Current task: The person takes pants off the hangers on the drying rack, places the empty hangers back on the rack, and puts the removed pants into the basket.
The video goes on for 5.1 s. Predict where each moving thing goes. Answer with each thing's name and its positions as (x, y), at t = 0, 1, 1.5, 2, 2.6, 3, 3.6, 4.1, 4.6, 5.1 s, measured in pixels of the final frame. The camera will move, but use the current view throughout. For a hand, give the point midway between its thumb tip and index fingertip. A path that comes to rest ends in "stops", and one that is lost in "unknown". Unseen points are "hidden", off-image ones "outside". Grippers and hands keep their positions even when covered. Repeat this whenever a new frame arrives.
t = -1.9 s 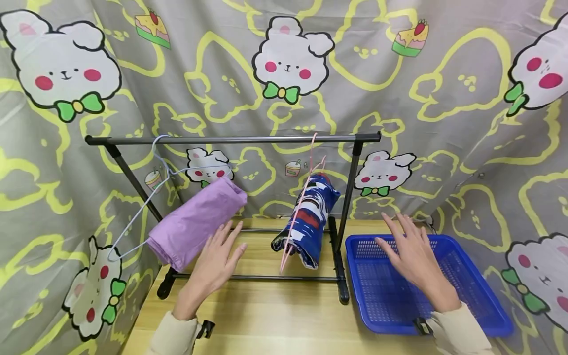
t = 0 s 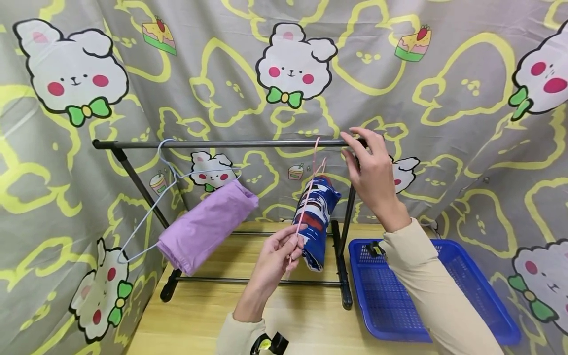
blue, white and red patterned pants: (314, 222) (309, 220) (307, 218) (299, 221) (296, 239) (293, 251) (293, 260) (283, 267) (283, 284) (282, 291)
pink hanger: (309, 194) (303, 187) (299, 183) (291, 182) (289, 204) (289, 214) (286, 227) (278, 237) (280, 252) (282, 257)
left hand: (301, 233) (289, 225) (280, 223) (270, 230) (263, 250) (263, 261) (258, 276) (243, 286) (234, 291) (229, 293)
right hand: (344, 140) (342, 139) (341, 139) (343, 140) (340, 137) (340, 137) (340, 137) (340, 137) (343, 140) (350, 155)

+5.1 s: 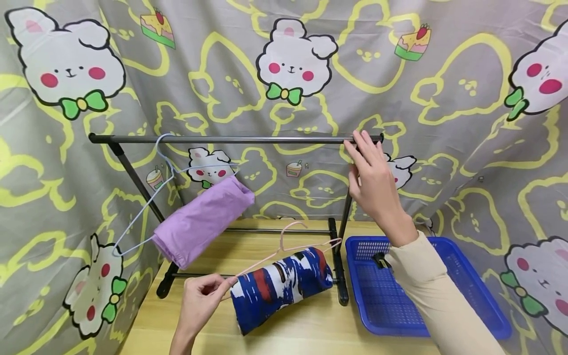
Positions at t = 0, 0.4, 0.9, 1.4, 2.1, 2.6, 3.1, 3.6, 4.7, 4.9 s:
blue, white and red patterned pants: (281, 287) (279, 286) (285, 285) (287, 287) (292, 295) (294, 299) (297, 305) (299, 309) stops
pink hanger: (280, 253) (279, 253) (281, 252) (284, 256) (294, 262) (299, 264) (305, 269) (302, 264) stops
left hand: (228, 290) (227, 287) (228, 287) (234, 290) (239, 295) (241, 293) (247, 293) (248, 290) (253, 289) (252, 287)
right hand: (351, 152) (363, 182) (365, 225) (357, 258) (319, 278) (314, 288) (312, 296) (311, 299) stops

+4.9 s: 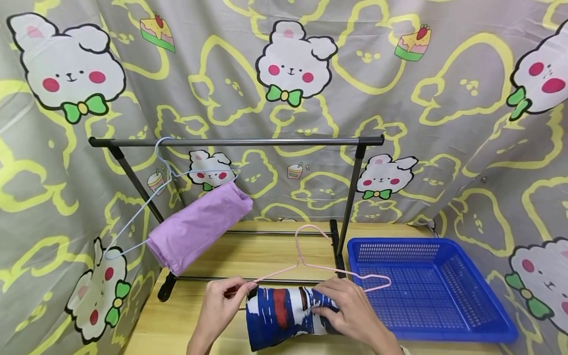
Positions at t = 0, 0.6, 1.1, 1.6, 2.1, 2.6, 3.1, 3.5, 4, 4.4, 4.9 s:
pink hanger: (300, 267) (300, 267) (297, 266) (306, 275) (298, 267) (292, 264) stops
right hand: (312, 304) (311, 304) (309, 305) (309, 304) (313, 304) (318, 304) (328, 305) stops

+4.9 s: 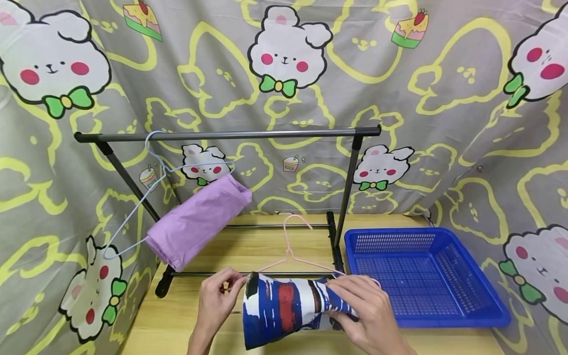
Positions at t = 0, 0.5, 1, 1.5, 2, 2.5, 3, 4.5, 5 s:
blue, white and red patterned pants: (299, 308) (299, 310) (305, 302) (310, 300) (311, 300) (311, 301) (310, 306) (313, 300) (317, 300)
pink hanger: (289, 259) (288, 258) (285, 255) (269, 231) (262, 214) (244, 186) (249, 175) (250, 185) (250, 185)
left hand: (244, 283) (244, 283) (243, 282) (230, 271) (225, 257) (224, 235) (229, 215) (246, 237) (295, 268)
right hand: (327, 301) (329, 304) (335, 298) (339, 296) (340, 295) (338, 297) (335, 301) (341, 296) (343, 295)

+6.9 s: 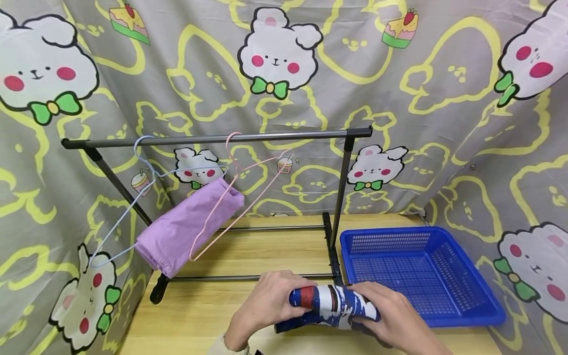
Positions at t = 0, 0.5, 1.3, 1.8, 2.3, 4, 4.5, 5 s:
blue, white and red patterned pants: (326, 304) (361, 283) (404, 258) (406, 258) (392, 259) (397, 287) (399, 291) (380, 295)
left hand: (314, 302) (338, 287) (388, 267) (393, 269) (385, 275) (387, 312) (379, 294) (347, 283)
right hand: (351, 308) (385, 286) (429, 269) (433, 263) (420, 265) (420, 295) (408, 281) (388, 260)

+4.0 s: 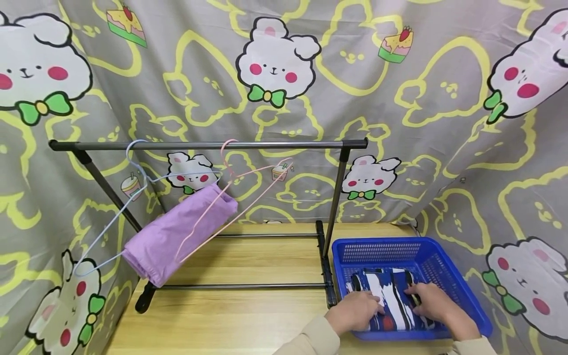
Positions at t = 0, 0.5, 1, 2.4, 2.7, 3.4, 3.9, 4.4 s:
blue, white and red patterned pants: (390, 299) (394, 303) (376, 310) stops
purple pants: (179, 234) (179, 234) (179, 234) (179, 234) (179, 234) (179, 234) (179, 234) (189, 227)
left hand: (379, 322) (372, 304) (340, 292) (235, 265) (202, 259) (127, 246) (100, 234) (118, 243)
right hand: (411, 305) (400, 291) (381, 270) (321, 209) (313, 176) (302, 148) (302, 141) (302, 141)

